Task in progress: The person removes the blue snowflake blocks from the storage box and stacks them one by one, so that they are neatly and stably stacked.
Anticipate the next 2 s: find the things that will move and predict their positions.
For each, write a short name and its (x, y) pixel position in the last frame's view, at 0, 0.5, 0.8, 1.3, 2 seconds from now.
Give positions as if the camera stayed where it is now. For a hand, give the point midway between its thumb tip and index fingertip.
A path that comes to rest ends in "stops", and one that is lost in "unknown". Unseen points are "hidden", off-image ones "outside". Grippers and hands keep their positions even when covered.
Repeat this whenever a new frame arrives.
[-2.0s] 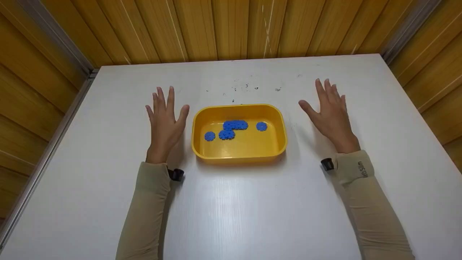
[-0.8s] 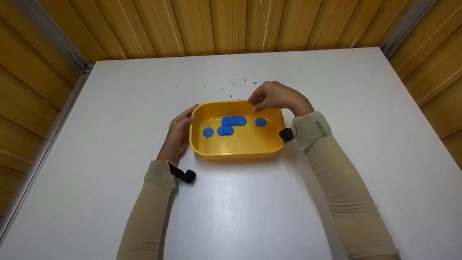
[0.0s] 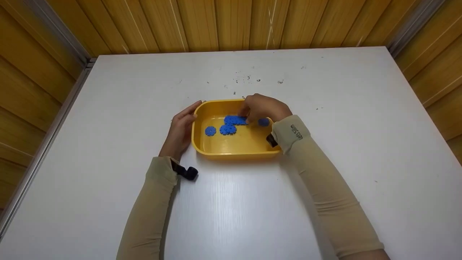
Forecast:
blue snowflake block: (243, 121) (242, 122) (242, 125) (243, 127) (246, 130)

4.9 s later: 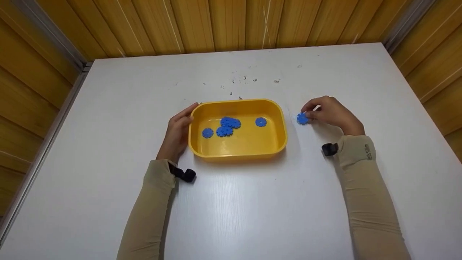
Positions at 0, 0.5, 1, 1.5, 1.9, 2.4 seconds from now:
right hand: (309, 117) (310, 119) (309, 118) (306, 111) (298, 106) (283, 102)

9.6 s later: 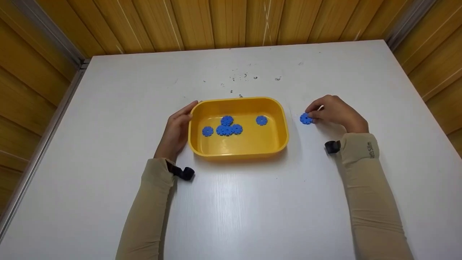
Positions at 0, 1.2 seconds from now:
right hand: (312, 118) (306, 110)

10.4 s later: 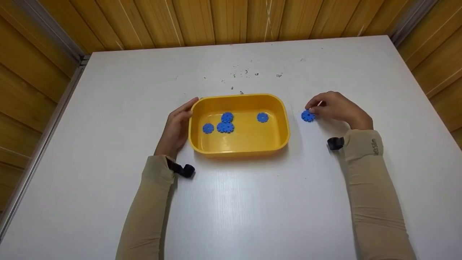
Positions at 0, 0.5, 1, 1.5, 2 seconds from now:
right hand: (313, 112) (312, 113) (311, 113) (307, 109) (297, 102)

